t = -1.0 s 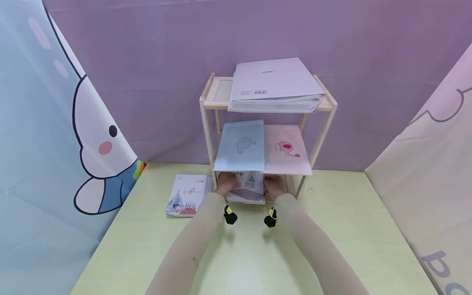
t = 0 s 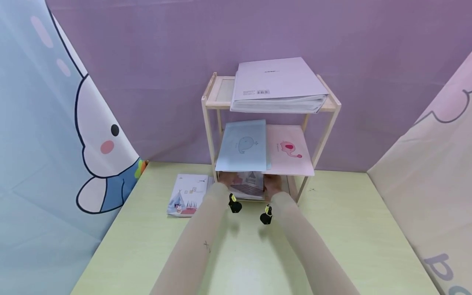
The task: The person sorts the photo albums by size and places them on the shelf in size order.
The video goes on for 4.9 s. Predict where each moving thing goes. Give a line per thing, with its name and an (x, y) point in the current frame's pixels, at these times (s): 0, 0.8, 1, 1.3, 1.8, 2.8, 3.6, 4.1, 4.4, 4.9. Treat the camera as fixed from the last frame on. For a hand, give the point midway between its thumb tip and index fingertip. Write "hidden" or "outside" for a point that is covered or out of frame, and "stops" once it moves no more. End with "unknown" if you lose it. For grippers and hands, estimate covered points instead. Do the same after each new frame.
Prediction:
right hand: (261, 175) (260, 179) (259, 180) (260, 185) (260, 185) (261, 187) (263, 196) (260, 208) (254, 214) (240, 214)

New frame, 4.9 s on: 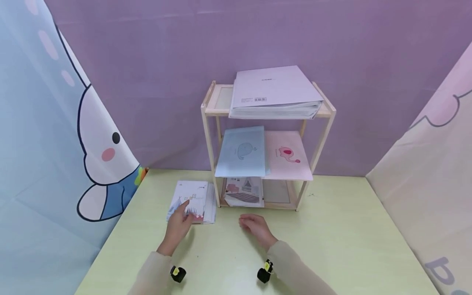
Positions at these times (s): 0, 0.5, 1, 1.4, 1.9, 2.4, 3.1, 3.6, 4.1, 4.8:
small album with blue tent illustration: (191, 201) (193, 202) (192, 201) (193, 201) (193, 201) (193, 202) (194, 203) (194, 205) (195, 207) (196, 215)
left hand: (188, 208) (176, 204) (169, 206) (170, 207) (170, 208) (170, 208) (170, 210) (171, 212) (173, 216) (172, 226)
right hand: (240, 219) (225, 218) (216, 216) (213, 215) (210, 215) (211, 217) (213, 215) (213, 218) (216, 220) (217, 229)

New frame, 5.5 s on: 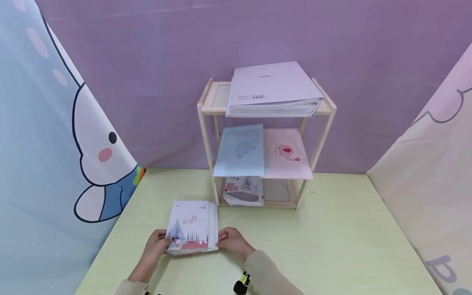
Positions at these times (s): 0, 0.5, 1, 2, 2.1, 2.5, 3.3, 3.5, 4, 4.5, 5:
small album with blue tent illustration: (192, 225) (194, 231) (202, 233) (220, 235) (221, 235) (228, 235) (242, 235) (244, 234) (248, 232) (252, 228) (257, 224)
left hand: (167, 237) (169, 241) (176, 243) (196, 243) (197, 244) (204, 243) (217, 242) (219, 242) (223, 239) (227, 235) (231, 231)
right hand: (215, 244) (216, 253) (223, 255) (242, 259) (243, 259) (250, 260) (263, 259) (265, 259) (270, 258) (274, 254) (279, 251)

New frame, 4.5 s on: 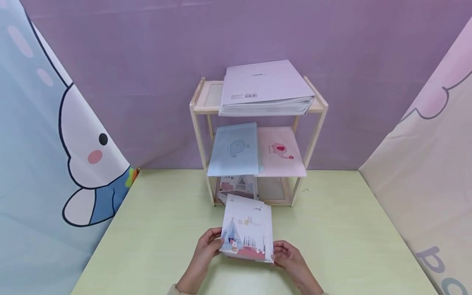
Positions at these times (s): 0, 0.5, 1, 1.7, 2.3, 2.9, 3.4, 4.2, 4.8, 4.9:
small album with blue tent illustration: (247, 227) (252, 223) (257, 218) (260, 209) (261, 206) (262, 205) (262, 203) (262, 200) (262, 196) (262, 196)
left hand: (222, 235) (226, 230) (231, 228) (236, 219) (237, 216) (238, 214) (238, 211) (239, 207) (239, 203) (239, 203)
right hand: (270, 251) (275, 248) (280, 242) (284, 232) (285, 226) (286, 225) (285, 221) (286, 217) (285, 213) (285, 212)

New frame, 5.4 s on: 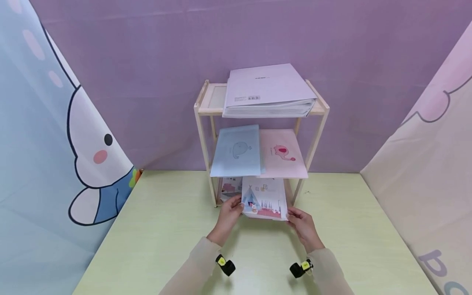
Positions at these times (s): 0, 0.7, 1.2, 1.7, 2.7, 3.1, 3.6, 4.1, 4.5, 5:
small album with blue tent illustration: (264, 195) (263, 191) (263, 189) (264, 187) (261, 184) (263, 184) (264, 185) (267, 186) stops
left hand: (241, 201) (240, 197) (241, 192) (243, 187) (240, 182) (242, 182) (245, 183) (248, 185) stops
right hand: (286, 212) (284, 207) (283, 203) (283, 200) (279, 194) (277, 194) (274, 196) stops

